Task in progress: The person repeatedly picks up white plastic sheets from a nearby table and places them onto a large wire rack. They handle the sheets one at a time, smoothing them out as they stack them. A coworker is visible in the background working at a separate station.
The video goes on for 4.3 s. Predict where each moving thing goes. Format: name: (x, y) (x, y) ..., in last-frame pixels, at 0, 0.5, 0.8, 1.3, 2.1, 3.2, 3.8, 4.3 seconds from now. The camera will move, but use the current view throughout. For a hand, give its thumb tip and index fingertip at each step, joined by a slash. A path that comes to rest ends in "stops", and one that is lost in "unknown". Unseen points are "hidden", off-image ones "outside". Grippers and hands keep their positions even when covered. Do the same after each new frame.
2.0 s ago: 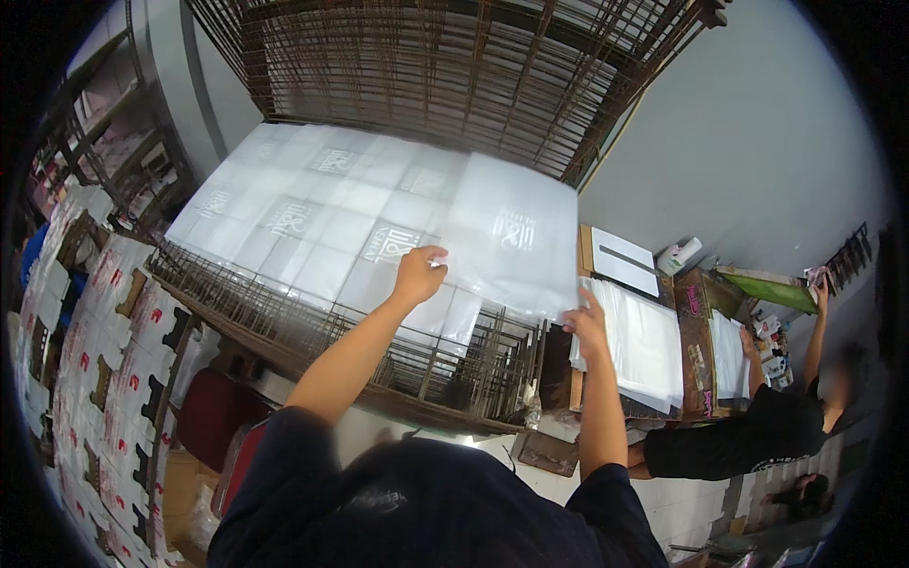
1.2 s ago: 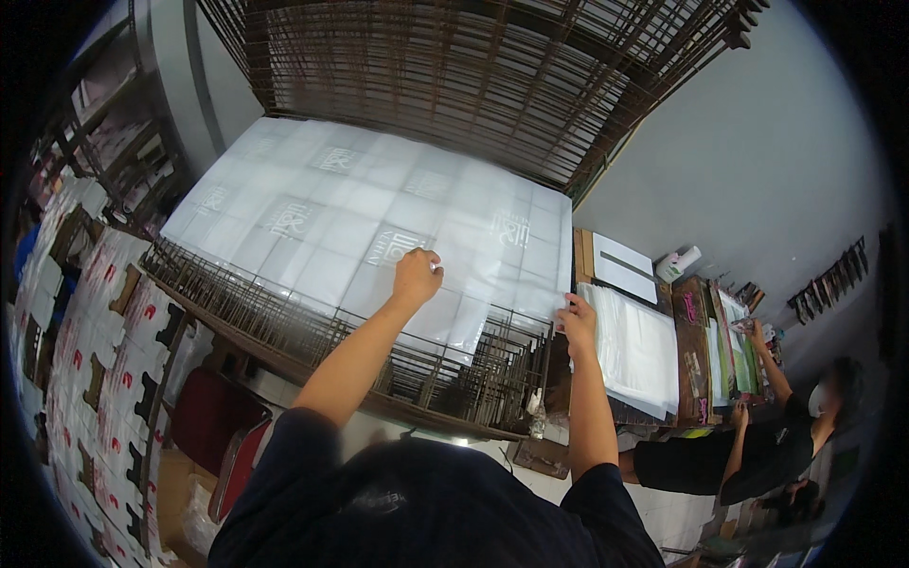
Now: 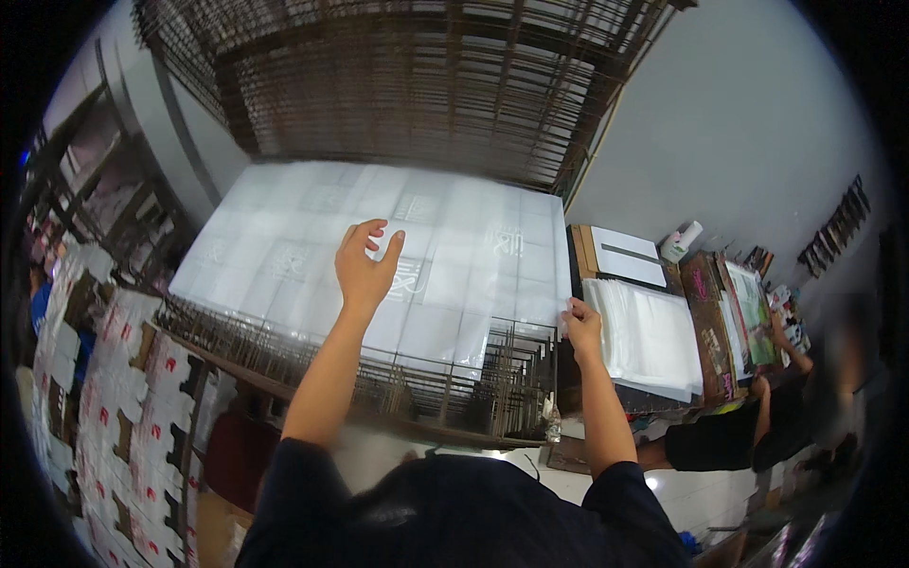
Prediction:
wire rack shelf: (419, 64) (419, 64) (442, 16) (431, 13) (373, 218) (348, 282) stops
white printed plastic sheet: hidden hidden hidden hidden (662, 343) (703, 310) (275, 179) (150, 226)
left hand: (400, 237)/(384, 224) outside outside outside (442, 170)/(382, 173) (456, 435)/(431, 426) (301, 427)/(282, 413) (271, 467)/(258, 464)
right hand: (565, 314)/(571, 301) (615, 361)/(623, 352) (632, 419)/(638, 416) (642, 406)/(648, 402) (667, 392)/(662, 361) (737, 280)/(742, 277) (292, 151)/(261, 136) (150, 149)/(135, 148)

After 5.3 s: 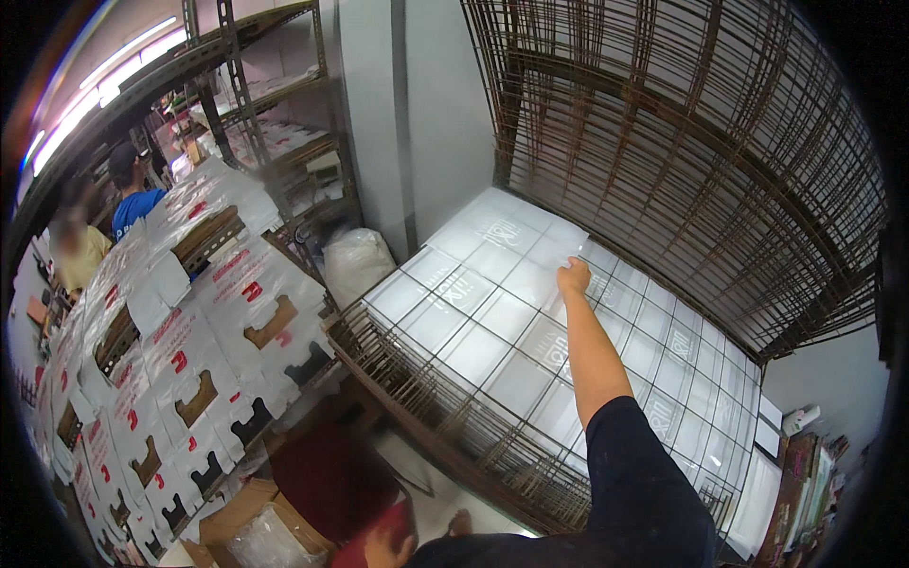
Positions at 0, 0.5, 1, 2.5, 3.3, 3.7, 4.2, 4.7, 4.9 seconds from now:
white printed plastic sheet: hidden hidden hidden (768, 500) (771, 520) (808, 486) (778, 405) (609, 313) (612, 298)
left hand: (412, 539)/(392, 533) (409, 541)/(389, 532) (411, 542)/(390, 531) (471, 525)/(475, 516) (510, 553)/(489, 541) (496, 545)/(480, 532) (487, 527)/(476, 511) (467, 518)/(460, 502) (465, 519)/(456, 505)
right hand: (563, 270)/(570, 259) (564, 269)/(572, 261) (563, 268)/(577, 259) (731, 559)/(733, 534) (780, 520)/(778, 534) (842, 453)/(850, 439) (792, 395)/(786, 341) (742, 266)/(727, 210) (710, 303)/(712, 267)

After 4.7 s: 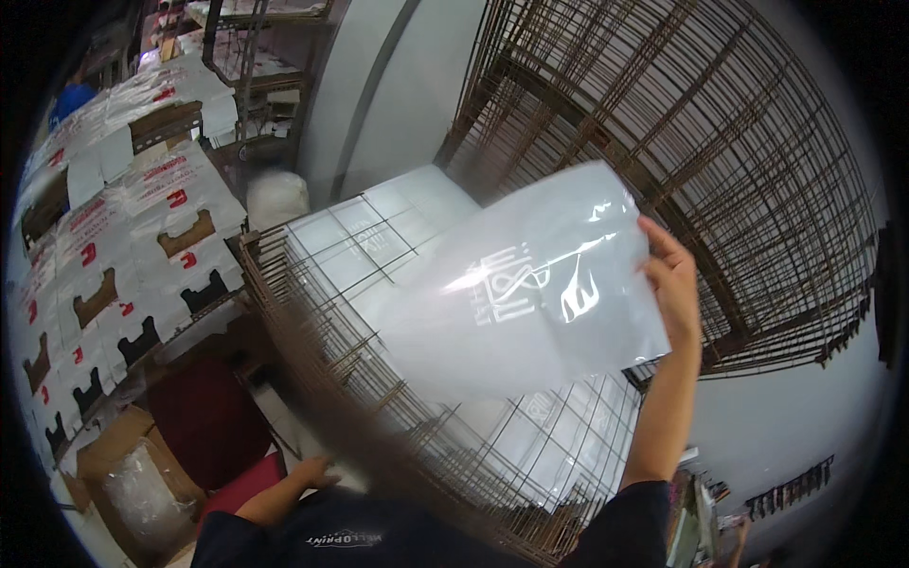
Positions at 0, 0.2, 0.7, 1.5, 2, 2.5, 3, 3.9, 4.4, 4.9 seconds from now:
white printed plastic sheet: (518, 287) (518, 288) (511, 286) (506, 281) stops
white printed plastic sheet: hidden hidden hidden hidden hidden hidden hidden (652, 530) (632, 526) (688, 513)
left hand: (341, 481)/(334, 464) (338, 481)/(330, 467) (322, 480)/(311, 466) (321, 478)/(311, 463) (318, 481)/(307, 464) (325, 488)/(322, 472) (357, 503)/(358, 496) (370, 525)/(358, 510) (405, 540)/(396, 524) (594, 533)/(598, 523)
right hand: (646, 274)/(643, 229) (608, 315)/(617, 287) (562, 339)/(572, 326) (557, 336)/(566, 325) (560, 339)/(572, 325) (649, 451)/(662, 430) outside/(600, 567) (613, 553)/(615, 548) (611, 542)/(610, 547) (723, 507)/(731, 484)

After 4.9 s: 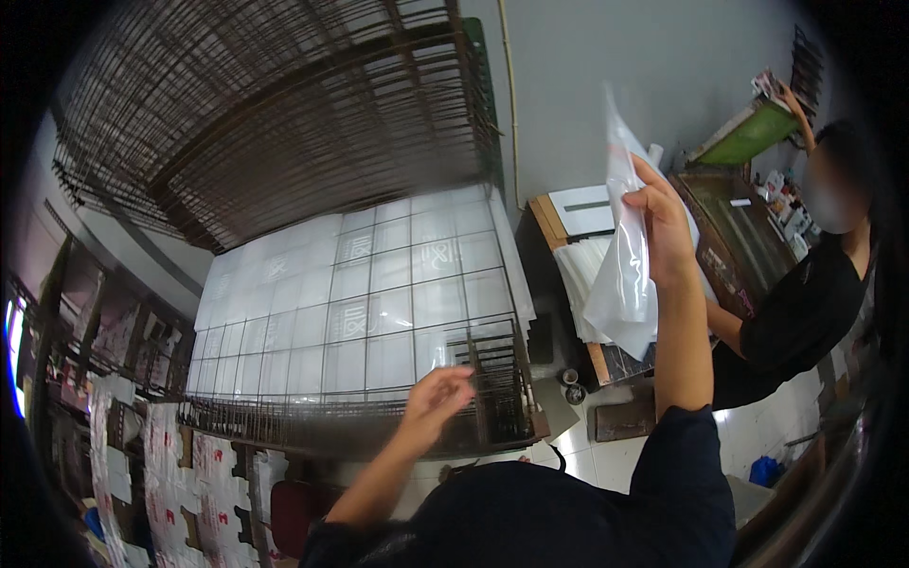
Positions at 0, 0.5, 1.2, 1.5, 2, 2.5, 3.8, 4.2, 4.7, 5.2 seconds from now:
white printed plastic sheet: (628, 241) (508, 197) (433, 313) (367, 302) (343, 341) (318, 249) (363, 245) stops
left hand: (464, 394)/(470, 375) (442, 328)/(491, 322) (407, 389)/(411, 329) (353, 401)/(341, 340) (310, 383)/(312, 345) (265, 296)/(258, 285) (382, 533)/(376, 537) (378, 523)/(370, 526) (392, 514)/(384, 515) (386, 498)/(379, 499)
right hand: (636, 197)/(618, 155) (549, 22)/outside (744, 214)/(650, 114) (651, 238)/(608, 151) (530, 249)/(502, 215) (462, 228)/(453, 199) (458, 229)/(455, 213) (459, 230)/(456, 216) (501, 218)/(502, 203) (656, 382)/(663, 378)

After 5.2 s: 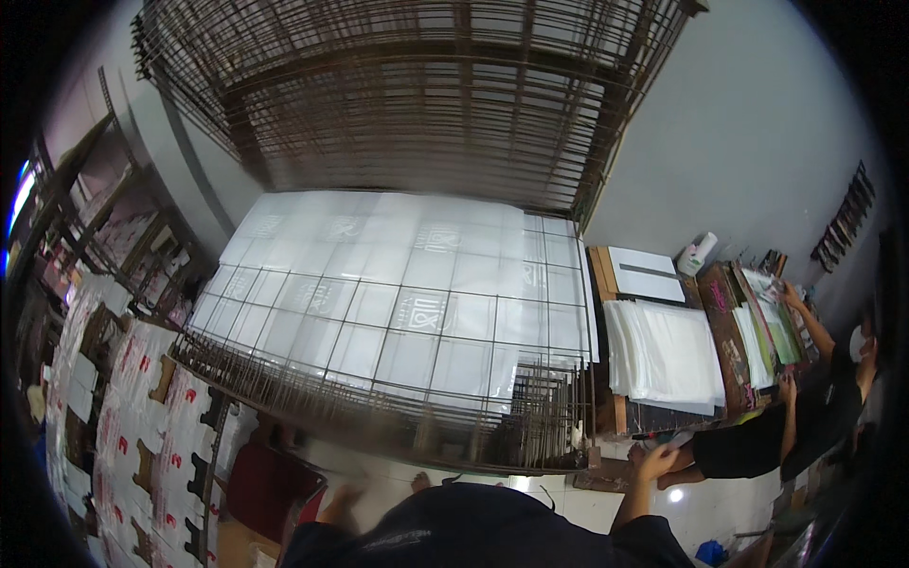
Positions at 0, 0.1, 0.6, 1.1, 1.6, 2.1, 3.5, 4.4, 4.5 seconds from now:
white printed plastic sheet: hidden hidden hidden hidden hidden hidden (735, 329) (673, 351) (673, 350)
left hand: (364, 493)/(355, 492) (353, 499)/(345, 500) (361, 503)/(356, 502) (417, 486)/(414, 478) (416, 484)/(413, 473) (422, 478)/(411, 484) (386, 477)/(392, 469) (415, 498)/(416, 484) (417, 498)/(417, 484)
right hand: (659, 445)/(665, 443) (601, 496)/(608, 494) (611, 476)/(619, 469) (566, 484)/(570, 475) (583, 496)/(588, 491) (581, 491)/(586, 485) (654, 416)/(656, 411) (660, 372)/(649, 379) (659, 372)/(649, 379)

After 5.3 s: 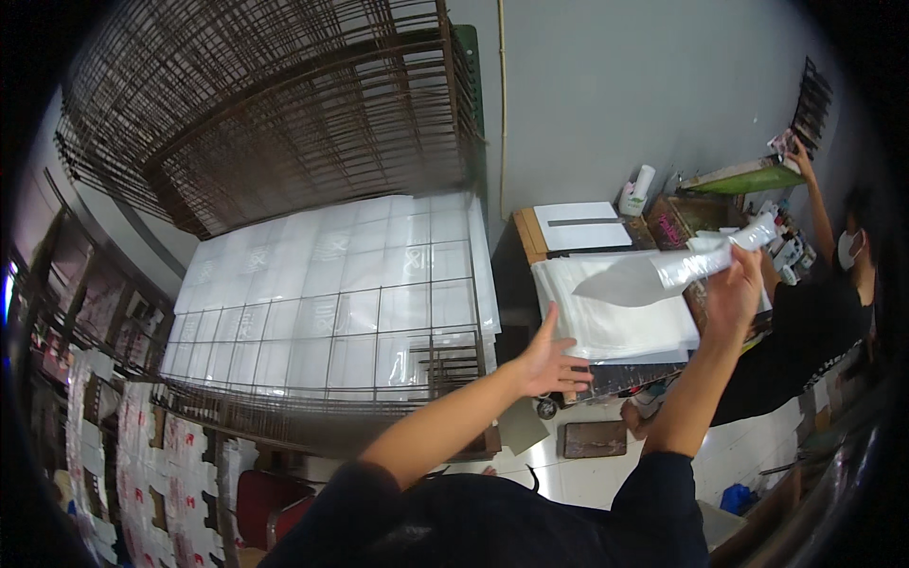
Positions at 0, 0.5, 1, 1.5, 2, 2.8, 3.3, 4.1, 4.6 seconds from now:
white printed plastic sheet: (675, 270) (722, 377) (229, 323) (164, 341) (182, 341) (186, 334) (186, 333) (194, 337) (194, 337)
left hand: (550, 304)/(577, 345) (589, 322)/(587, 316) (174, 311)/(179, 301) (148, 366)/(139, 366) (163, 369)/(158, 362) (164, 368)/(157, 359) (162, 362)/(150, 357) (211, 404)/(201, 391) (300, 417)/(293, 406)
right hand: (734, 251)/(743, 230) (743, 364)/(749, 313) (315, 298)/(333, 228) (218, 333)/(229, 303) (234, 336)/(236, 317) (235, 331)/(235, 326) (238, 332)/(239, 328) (247, 313)/(250, 301) (621, 330)/(628, 326)

